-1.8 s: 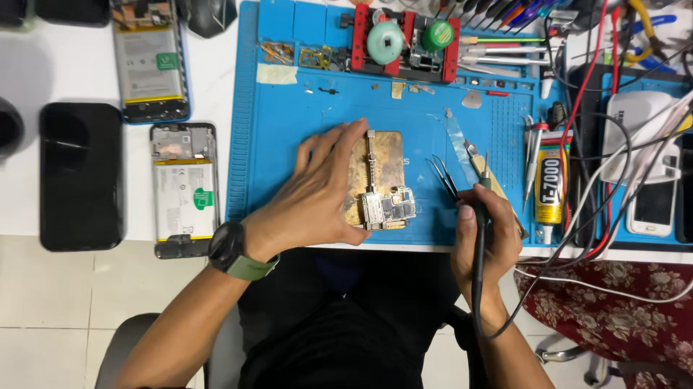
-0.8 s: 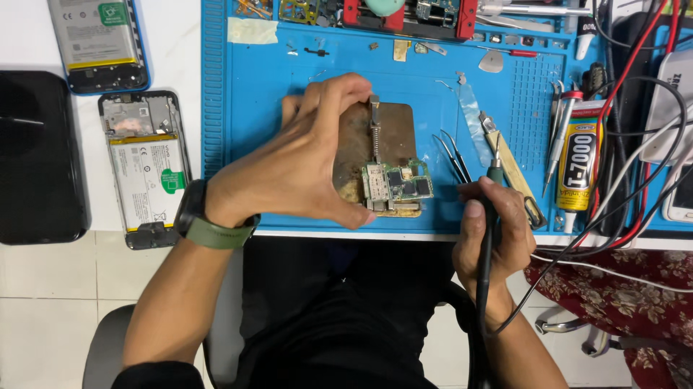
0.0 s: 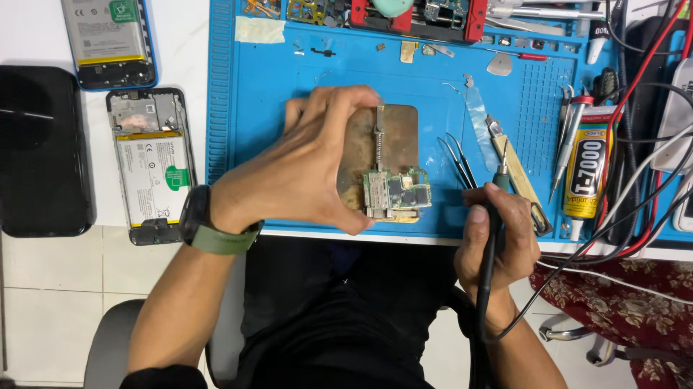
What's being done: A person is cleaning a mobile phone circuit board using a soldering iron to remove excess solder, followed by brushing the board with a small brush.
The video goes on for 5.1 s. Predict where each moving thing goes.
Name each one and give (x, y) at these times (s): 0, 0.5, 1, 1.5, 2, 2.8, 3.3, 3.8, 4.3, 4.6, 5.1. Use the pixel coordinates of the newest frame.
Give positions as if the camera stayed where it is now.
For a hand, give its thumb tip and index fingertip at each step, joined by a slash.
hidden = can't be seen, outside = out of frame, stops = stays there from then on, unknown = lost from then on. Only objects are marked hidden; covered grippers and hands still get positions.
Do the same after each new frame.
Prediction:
brass PCB holder with clamped phone circuit board: (382, 163) (378, 160) (372, 161) (379, 166) (365, 163) (340, 163) (336, 175) stops
soldering iron with green and black handle: (494, 229) (494, 224) (496, 228) (496, 227) (502, 228) (488, 253) (489, 216) (480, 209) (481, 207) (487, 208) (487, 206)
left hand: (365, 237)/(377, 118) (363, 250)/(367, 112) (332, 192)/(317, 145) (359, 233)/(390, 104) (376, 236)/(337, 132) (312, 162)/(325, 172) (311, 185)/(324, 186) (307, 192)/(312, 186) (306, 191)/(313, 181) stops
right hand: (481, 218)/(493, 197) (481, 217)/(494, 199) (485, 219)/(515, 198) (484, 215)/(493, 191) (490, 217)/(524, 196) (455, 242)/(459, 227) (454, 203)/(454, 204) (446, 193)/(449, 203) (445, 191)/(450, 199) (454, 190)/(456, 200) (454, 191)/(457, 198)

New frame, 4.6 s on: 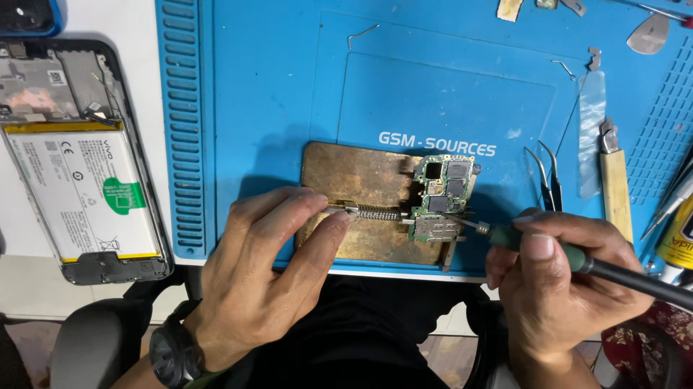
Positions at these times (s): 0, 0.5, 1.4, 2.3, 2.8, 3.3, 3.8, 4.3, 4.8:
brass PCB holder with clamped phone circuit board: (379, 206) (379, 207) (378, 206) (378, 205) (381, 216) (379, 221) (380, 223) (380, 220) (376, 212)
soldering iron with green and black handle: (587, 264) (587, 260) (557, 303) (559, 297) (568, 334) (527, 362) (529, 364) (528, 360) (530, 325)
left hand: (319, 219)/(341, 219) (323, 219)/(343, 217) (331, 223)/(344, 216) (334, 226)/(345, 214) (350, 225)/(347, 218) (358, 239)/(346, 225) (361, 245)/(348, 230) (361, 240)/(350, 224) (347, 227)/(348, 218)
right hand: (542, 231)/(532, 234) (540, 231)/(533, 229) (484, 283)/(493, 249) (485, 278)/(489, 245) (496, 297)/(500, 270) (472, 305)/(477, 286) (473, 312)/(482, 294) (476, 310)/(482, 288) (471, 284)/(481, 260)

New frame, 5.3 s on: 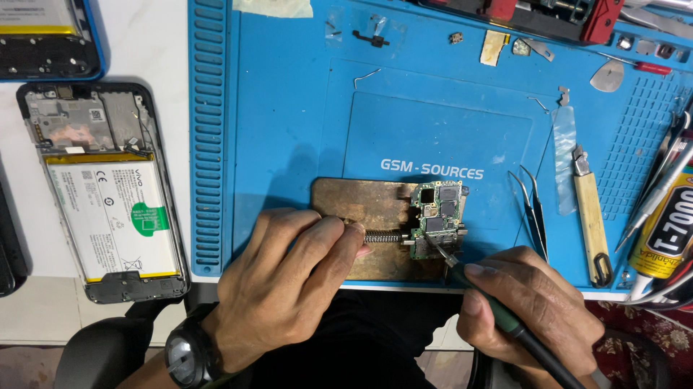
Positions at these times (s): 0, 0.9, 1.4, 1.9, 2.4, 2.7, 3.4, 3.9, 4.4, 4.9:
soldering iron with green and black handle: (519, 330) (518, 320) (522, 321) (536, 335) (537, 324) (533, 323) (532, 317) (545, 309) (558, 304) (571, 283)
left hand: (364, 247)/(357, 234) (374, 250)/(358, 235) (375, 249)/(358, 235) (372, 250)/(358, 234) (374, 248)/(359, 233) (373, 245)/(358, 234) (375, 245)/(358, 234) (371, 241)/(360, 235) (379, 250)/(358, 236) (383, 254)/(354, 241)
right hand: (466, 293)/(472, 276) (470, 283)/(472, 265) (473, 285)/(476, 267) (482, 300)/(482, 280) (483, 290)/(484, 273) (481, 292)/(481, 272) (483, 286)/(488, 267) (499, 280)/(491, 258) (519, 275)/(506, 256) (507, 272)/(507, 251)

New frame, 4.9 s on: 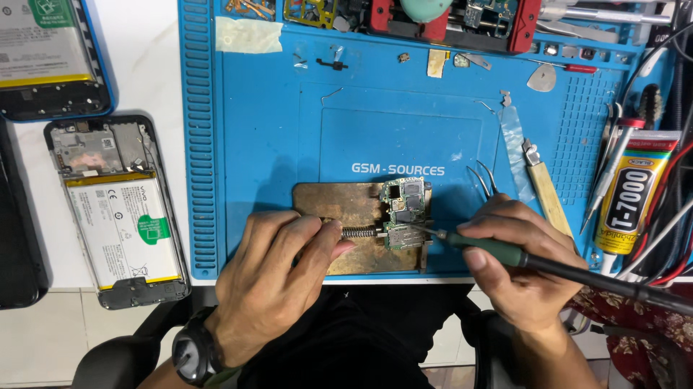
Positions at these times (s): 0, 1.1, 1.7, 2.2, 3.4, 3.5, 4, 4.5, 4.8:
brass PCB holder with clamped phone circuit board: (362, 228) (361, 228) (361, 228) (361, 229) (372, 179) stops
soldering iron with green and black handle: (523, 258) (525, 246) (535, 245) (611, 244) (519, 275) (512, 277) (500, 295) (510, 295) (503, 291)
left hand: (357, 245)/(331, 235) (356, 243)/(332, 235) (356, 244)/(333, 235) (351, 247)/(343, 220) (386, 262)/(343, 155) stops
right hand: (468, 254)/(469, 236) (466, 241)/(467, 229) (475, 240)/(477, 228) (542, 238)/(542, 223) (466, 264)/(471, 246) (459, 263)/(467, 249) (452, 272)/(460, 259) (459, 273)/(466, 261) (455, 269)/(461, 257)

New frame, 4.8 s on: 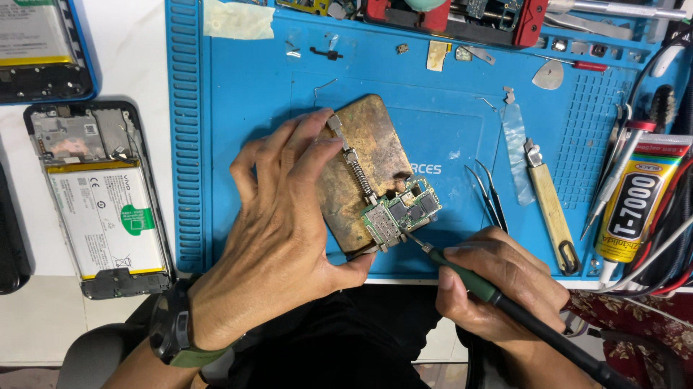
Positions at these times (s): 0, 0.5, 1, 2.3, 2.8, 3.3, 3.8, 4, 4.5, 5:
soldering iron with green and black handle: (495, 296) (508, 296) (505, 285) (525, 287) (521, 287) (524, 283) (528, 282) (534, 280) (544, 275) (541, 278)
right hand: (447, 272)/(454, 259) (455, 271)/(468, 264) (452, 266)/(459, 252) (473, 264)/(481, 251) (470, 265)/(476, 248) (476, 259)/(480, 245) (479, 260)/(484, 243) (485, 254)/(491, 240) (496, 252)/(498, 238) (494, 250)/(501, 238)

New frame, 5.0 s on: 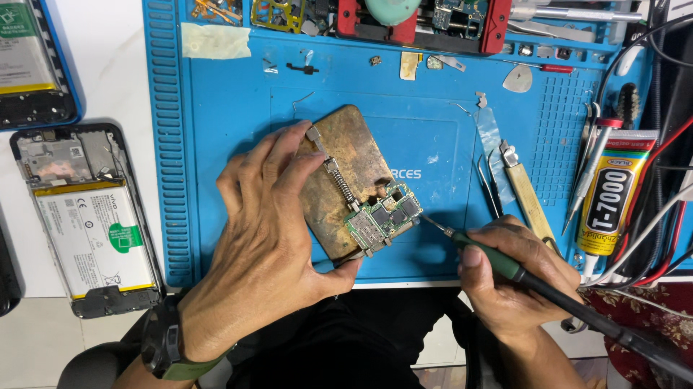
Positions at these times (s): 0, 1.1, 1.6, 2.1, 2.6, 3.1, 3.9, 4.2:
soldering iron with green and black handle: (519, 274) hidden hidden hidden (487, 308) (482, 310) (471, 304) (471, 306)
left hand: (360, 268)/(319, 166) (330, 270)/(331, 151) (342, 280)/(299, 158) (411, 251)/(312, 245) (342, 270)/(297, 233) (330, 262)/(303, 246) stops

